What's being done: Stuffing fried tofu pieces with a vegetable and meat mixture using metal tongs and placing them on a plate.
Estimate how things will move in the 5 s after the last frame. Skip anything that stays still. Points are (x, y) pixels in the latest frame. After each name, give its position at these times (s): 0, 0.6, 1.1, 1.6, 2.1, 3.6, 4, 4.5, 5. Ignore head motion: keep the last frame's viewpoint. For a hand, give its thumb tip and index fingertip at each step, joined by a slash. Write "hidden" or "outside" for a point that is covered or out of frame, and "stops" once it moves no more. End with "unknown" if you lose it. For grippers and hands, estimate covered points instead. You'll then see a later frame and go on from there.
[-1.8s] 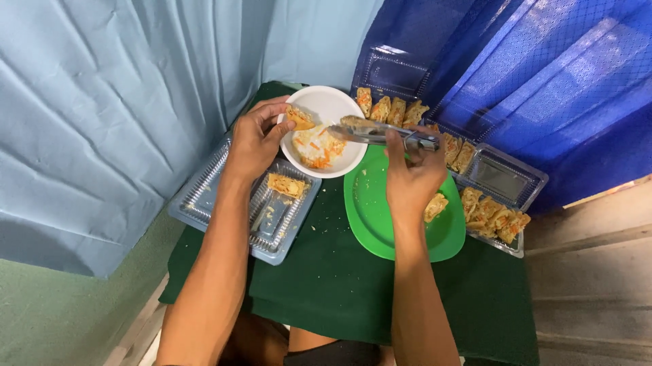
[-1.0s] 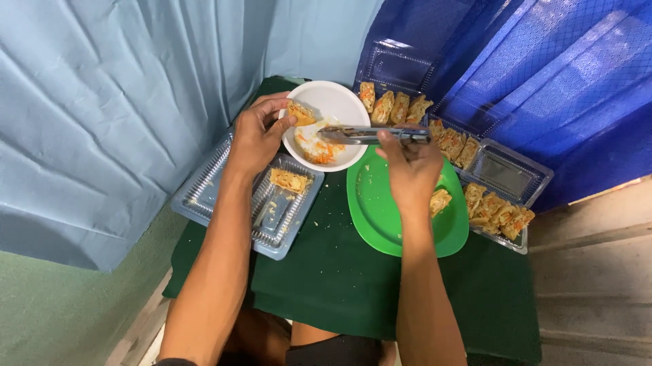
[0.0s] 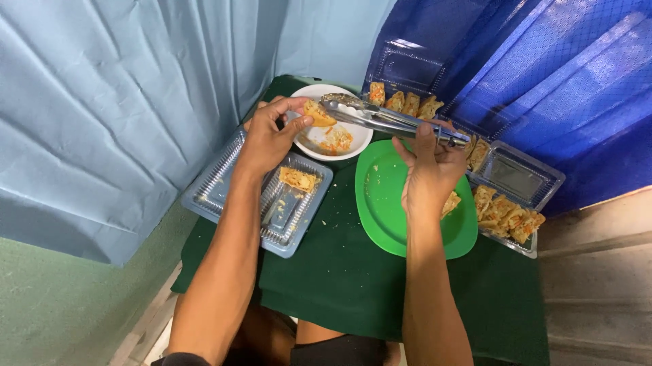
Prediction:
metal tongs: (393, 121) (392, 119) (397, 118) (397, 123) (379, 120) (399, 131) (397, 117) (393, 117) (387, 133)
left hand: (313, 120)/(310, 107) (314, 120)/(312, 103) (313, 122)/(311, 105) (301, 111)/(297, 97) (312, 115)/(309, 98) stops
right hand: (426, 129)/(428, 128) (424, 122)/(426, 123) (434, 124)/(437, 121) (415, 124)/(424, 120) (389, 125)/(406, 118) (407, 127)/(416, 128) (431, 121)/(437, 122) (433, 126)/(430, 124) (401, 123)/(413, 125)

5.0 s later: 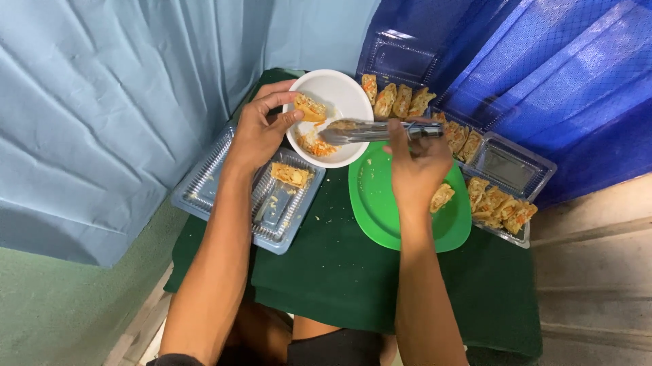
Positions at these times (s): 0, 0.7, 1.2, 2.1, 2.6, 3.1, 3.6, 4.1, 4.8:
metal tongs: (379, 131) (385, 126) (380, 118) (380, 120) (380, 118) (382, 118) (384, 136) (366, 175) (364, 203)
fried tofu piece: (310, 108) (304, 112) (310, 114) (310, 113) (310, 115) (312, 113) (317, 99) (338, 152) (360, 205)
white plastic bowl: (329, 119) (321, 117) (316, 118) stops
left hand: (304, 111)/(301, 97) (297, 113)/(292, 100) (304, 121)/(300, 105) (301, 118)/(298, 103) (302, 120)/(298, 105) (304, 118)/(300, 103) (307, 105)/(303, 88) (331, 163)/(324, 145) (350, 214)/(349, 195)
right hand: (393, 120)/(404, 122) (408, 123)/(412, 121) (421, 124)/(420, 125) (415, 123)/(411, 125) (420, 124)/(420, 124) (415, 120)/(421, 120) (395, 136)/(412, 126) (352, 174)/(382, 149) (359, 293)/(334, 256)

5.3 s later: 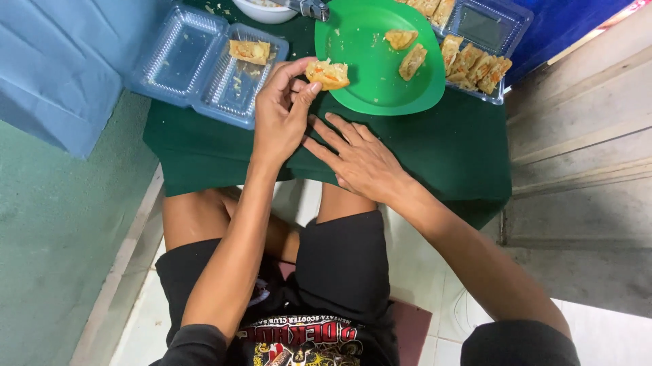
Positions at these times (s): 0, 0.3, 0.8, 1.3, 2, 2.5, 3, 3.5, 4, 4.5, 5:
fried tofu piece: (327, 74) (327, 74) (328, 76) (322, 74) (317, 72) (310, 71) (305, 70) (304, 69) (304, 69) (307, 70) (314, 69)
left hand: (318, 87)/(316, 64) (318, 86)/(316, 62) (318, 88)/(316, 67) (312, 86)/(310, 62) (309, 85)/(303, 62) (301, 83)/(295, 62) (295, 79)/(292, 63) (294, 79)/(291, 60) (294, 78)/(291, 61) (298, 77)/(295, 62) (304, 77)/(301, 62)
right hand: (342, 175)/(307, 136) (342, 172)/(308, 137) (348, 161)/(313, 144) (359, 93)/(353, 94) outside (344, 1)/outside outside (342, 1)/(337, 29) outside (351, 46)/(332, 30) (339, 74)/(328, 55)

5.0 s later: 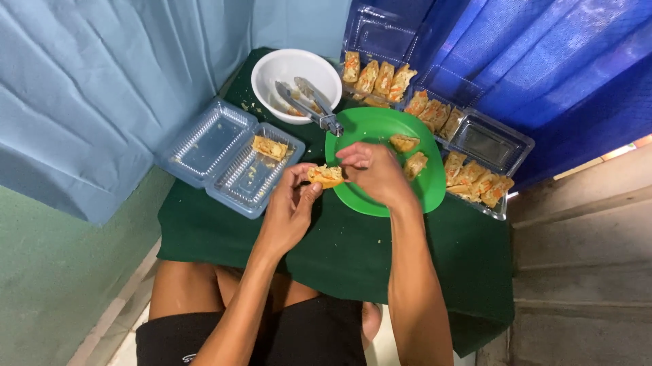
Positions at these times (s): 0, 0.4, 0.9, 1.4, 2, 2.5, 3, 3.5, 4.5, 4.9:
fried tofu piece: (325, 176) (321, 172) (326, 171) (325, 171) (325, 171) (326, 173) (325, 173) (330, 171) (336, 170) (340, 174)
left hand: (316, 183)/(315, 168) (314, 179)/(311, 164) (316, 178)/(313, 164) (315, 179)/(313, 164) (315, 180)/(313, 165) (316, 180)/(315, 164) (315, 181)/(314, 165) (319, 180)/(318, 164) (327, 177)/(326, 162) (331, 183)/(331, 166)
right hand: (347, 174)/(339, 157) (330, 170)/(329, 141) (353, 179)/(343, 169) (351, 163)/(349, 146) (353, 175)/(341, 169) (338, 171)/(334, 150) (355, 146)/(351, 134) (347, 141)/(343, 132) (357, 157)/(353, 161) (365, 186)/(362, 181)

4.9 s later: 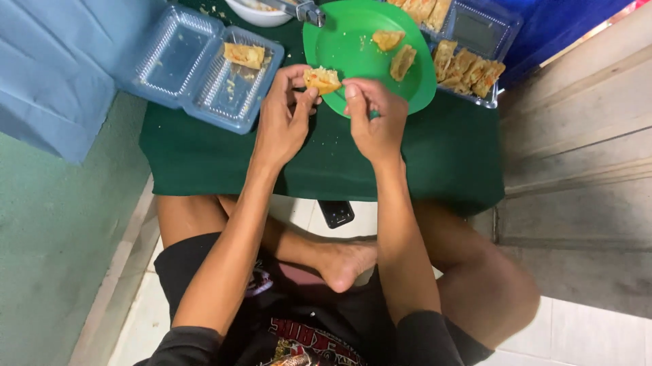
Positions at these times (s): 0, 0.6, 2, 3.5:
right hand: (350, 91)/(347, 86) (378, 97)/(371, 86) (387, 98)/(371, 80) (325, 68)/(325, 52)

